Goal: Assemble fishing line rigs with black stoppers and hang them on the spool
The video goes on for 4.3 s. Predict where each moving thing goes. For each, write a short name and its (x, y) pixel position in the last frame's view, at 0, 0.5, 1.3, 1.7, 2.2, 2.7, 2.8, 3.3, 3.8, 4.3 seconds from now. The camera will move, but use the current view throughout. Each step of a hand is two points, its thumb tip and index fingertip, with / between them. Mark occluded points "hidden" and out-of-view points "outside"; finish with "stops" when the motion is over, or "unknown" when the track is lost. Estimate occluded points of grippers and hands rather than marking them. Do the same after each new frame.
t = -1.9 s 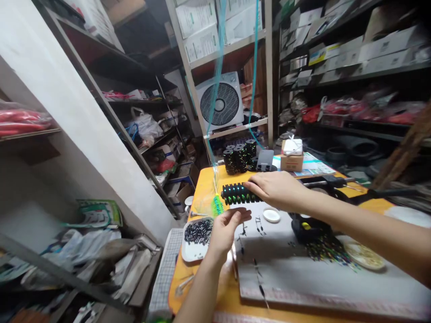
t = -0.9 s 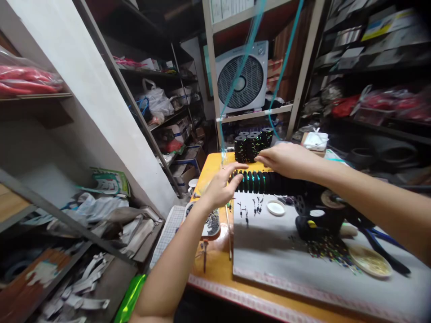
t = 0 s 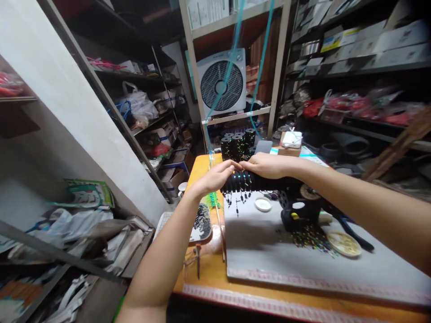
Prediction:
row of black foam line spools: (248, 181) (243, 181) (244, 180) (248, 180) (247, 179) (236, 179) stops
left hand: (235, 167)/(244, 172) (219, 159)/(231, 165) (229, 194)/(227, 173) (228, 196)/(228, 174) (229, 197)/(224, 172) (229, 192)/(223, 173) stops
right hand: (239, 167)/(248, 172) (241, 163)/(241, 169) (271, 179)/(261, 177) (284, 239)/(281, 241) (268, 216)/(263, 217) (226, 170)/(226, 171) stops

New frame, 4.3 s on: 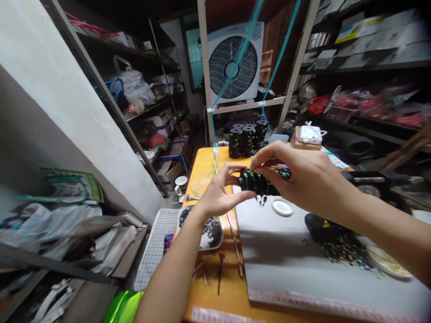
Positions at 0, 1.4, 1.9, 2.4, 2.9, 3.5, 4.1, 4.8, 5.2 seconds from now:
row of black foam line spools: (269, 180) (272, 177) (286, 181) (297, 180) (298, 180) (300, 181) (296, 181) (292, 183) (291, 182)
left hand: (257, 195)/(246, 170) (255, 196)/(248, 171) (264, 194)/(259, 159) (278, 190)/(280, 171) (280, 192)/(280, 173) (284, 193)/(282, 174) (282, 192)/(282, 174) stops
right hand: (262, 165)/(259, 169) (259, 195)/(248, 199) (354, 250)/(325, 235) (322, 248)/(318, 250) (330, 249)/(324, 251) (311, 171)/(302, 175) (303, 171)/(296, 175) (305, 178)/(295, 183) (310, 182)/(294, 189)

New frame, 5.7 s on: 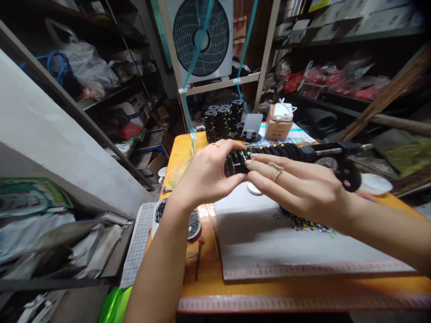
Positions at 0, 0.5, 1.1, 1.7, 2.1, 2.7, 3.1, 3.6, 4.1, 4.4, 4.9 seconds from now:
left hand: (240, 171)/(247, 154) (247, 175)/(246, 146) (252, 178)/(252, 151) (252, 179)/(253, 150) (255, 180)/(252, 150) (255, 179)/(252, 151) (252, 177)/(249, 143) (251, 177)/(249, 144) (251, 176)/(247, 145) (251, 176)/(247, 145) (248, 176)/(242, 147)
right hand: (256, 181)/(248, 180) (299, 205)/(264, 193) (292, 223)/(280, 212) (290, 219)/(280, 219) (288, 163)/(279, 166) (274, 160)/(263, 162) (272, 159)/(260, 166) (272, 161)/(261, 170) (269, 172)/(254, 172) (271, 177)/(253, 176) (286, 221)/(279, 216)

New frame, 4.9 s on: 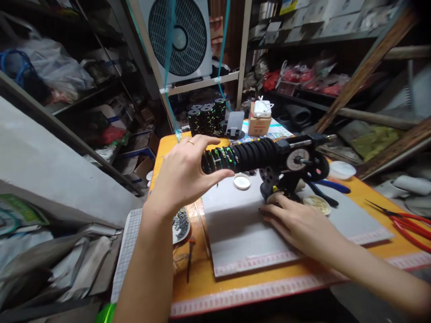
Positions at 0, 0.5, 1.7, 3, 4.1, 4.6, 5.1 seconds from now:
row of black foam line spools: (238, 157) (238, 157) (231, 161) (222, 162) (223, 162) (222, 162) (230, 159)
left hand: (229, 172)/(221, 145) (226, 173)/(221, 151) (225, 173)/(220, 154) (202, 178)/(219, 150) (210, 184)/(218, 149) (209, 183)/(218, 149) (205, 185)/(203, 151)
right hand: (270, 212)/(263, 208) (267, 214)/(261, 216) (231, 144)/(231, 147) (229, 157)/(227, 160) (227, 153)/(224, 156) (226, 158)/(221, 163) (271, 206)/(261, 206)

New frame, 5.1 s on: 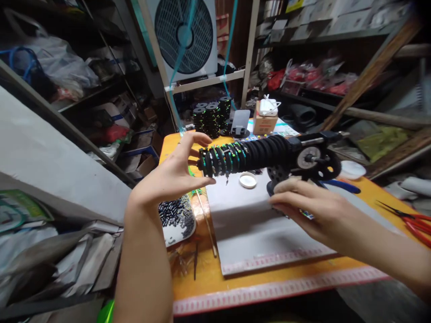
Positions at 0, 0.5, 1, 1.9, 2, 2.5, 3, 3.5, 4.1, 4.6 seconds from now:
row of black foam line spools: (241, 156) (243, 156) (239, 156) (226, 162) (226, 162) (224, 163) (223, 159) (237, 159) (241, 156) (238, 158)
left hand: (215, 182)/(213, 148) (216, 183)/(211, 153) (216, 174)/(210, 152) (215, 174)/(211, 153) (215, 174)/(211, 154) (216, 183)/(211, 154) (216, 183)/(211, 154) (219, 182)/(220, 151) (224, 179)/(218, 154) (223, 175)/(217, 151)
right hand: (282, 205)/(271, 205) (277, 210)/(274, 211) (274, 197)/(271, 198) (222, 149)/(218, 152) (221, 150)/(218, 153) (221, 154)/(220, 163) (221, 172)/(213, 180) (290, 197)/(275, 186) (281, 211)/(277, 212) (267, 194)/(261, 196)

